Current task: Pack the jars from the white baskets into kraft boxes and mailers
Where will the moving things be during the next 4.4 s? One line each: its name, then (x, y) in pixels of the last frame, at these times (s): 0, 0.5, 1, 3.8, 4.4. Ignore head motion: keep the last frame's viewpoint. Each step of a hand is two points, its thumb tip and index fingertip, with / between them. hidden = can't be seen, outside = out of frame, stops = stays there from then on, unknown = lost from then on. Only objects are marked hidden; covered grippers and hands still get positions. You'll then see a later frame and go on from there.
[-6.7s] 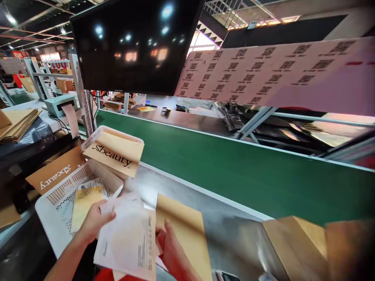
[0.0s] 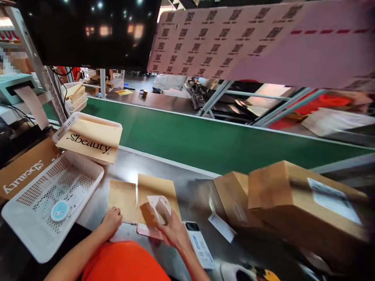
white flat sachets: hidden (154, 223) (152, 225) (133, 216) (133, 213)
yellow flat sachet: (123, 201) (122, 198) (122, 198) (121, 190) (121, 190)
left hand: (120, 220)/(121, 222) (120, 217)/(120, 222) (123, 220)/(122, 221) (123, 204)/(126, 204) (133, 206)/(133, 202)

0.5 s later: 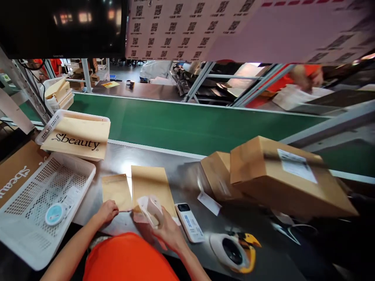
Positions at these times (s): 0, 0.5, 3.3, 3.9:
white flat sachets: (149, 212) (147, 214) (128, 209) (129, 205)
left hand: (117, 211)/(118, 215) (120, 213)/(120, 214) (119, 198)/(122, 198) (128, 198)/(128, 195)
right hand: (155, 228)/(154, 207) (153, 232)/(151, 209) (138, 226)/(132, 206) (132, 216)/(131, 203)

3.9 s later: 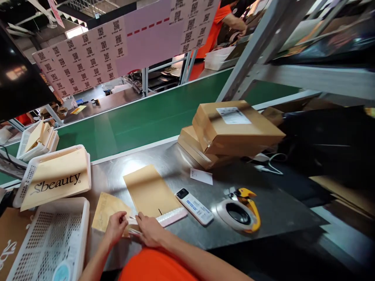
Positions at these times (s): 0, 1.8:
white flat sachets: (132, 226) (126, 260)
yellow flat sachet: (109, 212) (125, 249)
left hand: (128, 218)/(128, 214) (114, 248)/(115, 245)
right hand: (139, 236)/(135, 222) (142, 244)/(145, 257)

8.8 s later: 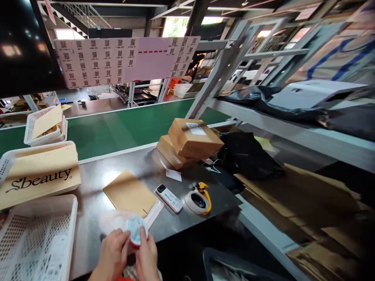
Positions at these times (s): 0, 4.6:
plain kraft mailer: (132, 197) (137, 207)
left hand: (126, 236)/(131, 235) (124, 221)/(122, 226)
right hand: (142, 225)/(138, 225) (126, 232)/(122, 230)

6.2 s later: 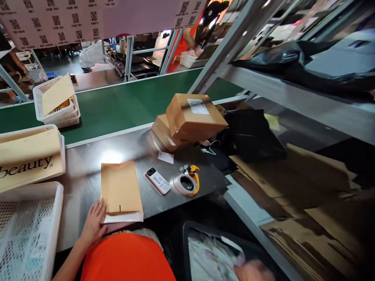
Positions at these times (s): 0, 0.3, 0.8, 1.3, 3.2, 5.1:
plain kraft mailer: (121, 191) (121, 191) (121, 189) (122, 187) (119, 182) (119, 182)
white shipping label: (40, 240) (40, 240) (40, 240) (40, 240) (73, 220) hidden
left hand: (102, 223)/(105, 205) (99, 221)/(112, 209) (101, 216)/(109, 212) (104, 208)/(102, 210) (67, 215)/(69, 206) unknown

